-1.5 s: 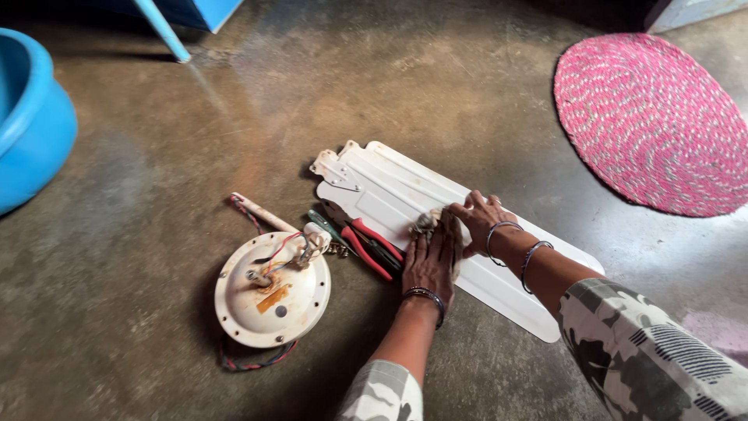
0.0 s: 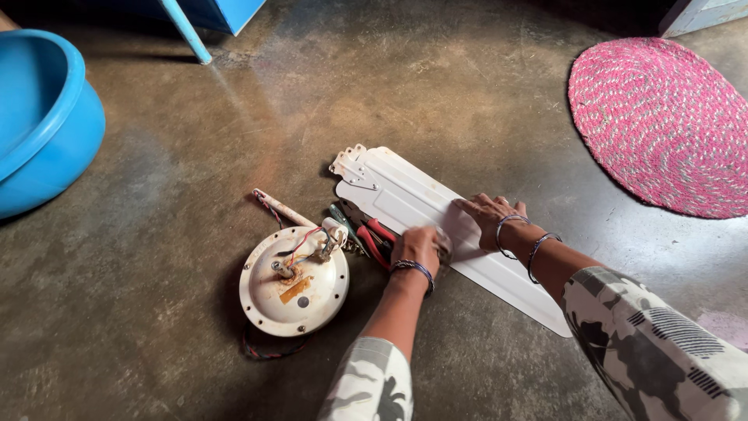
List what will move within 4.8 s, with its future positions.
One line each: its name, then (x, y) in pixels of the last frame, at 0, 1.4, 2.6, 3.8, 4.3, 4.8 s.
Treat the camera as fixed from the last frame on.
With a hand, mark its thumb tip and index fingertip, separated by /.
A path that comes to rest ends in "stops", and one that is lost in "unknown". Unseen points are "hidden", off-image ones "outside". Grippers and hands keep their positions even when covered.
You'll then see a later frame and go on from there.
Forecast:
dirty beige cleaning rag: (441, 243) (235, 284) (368, 310) stops
left hand: (430, 239)/(432, 236) (260, 234)/(276, 221) (376, 236)/(378, 224) (339, 218)/(341, 206) (311, 152)/(314, 131) outside
right hand: (489, 243)/(460, 202) (344, 259)/(342, 245) (404, 263)/(406, 255) (370, 217)/(355, 201) (347, 138)/(335, 123) outside

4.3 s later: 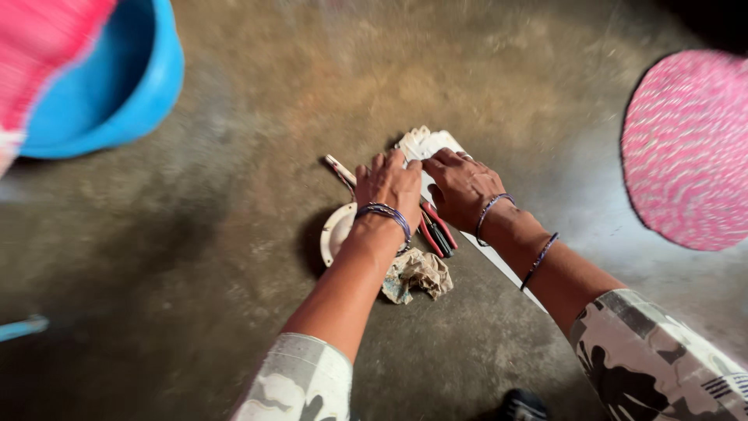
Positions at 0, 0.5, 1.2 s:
left hand: (409, 196)/(412, 176) (395, 186)/(409, 167) (359, 234)/(400, 121)
right hand: (437, 188)/(428, 170) (449, 187)/(437, 135) (433, 228)/(425, 115)

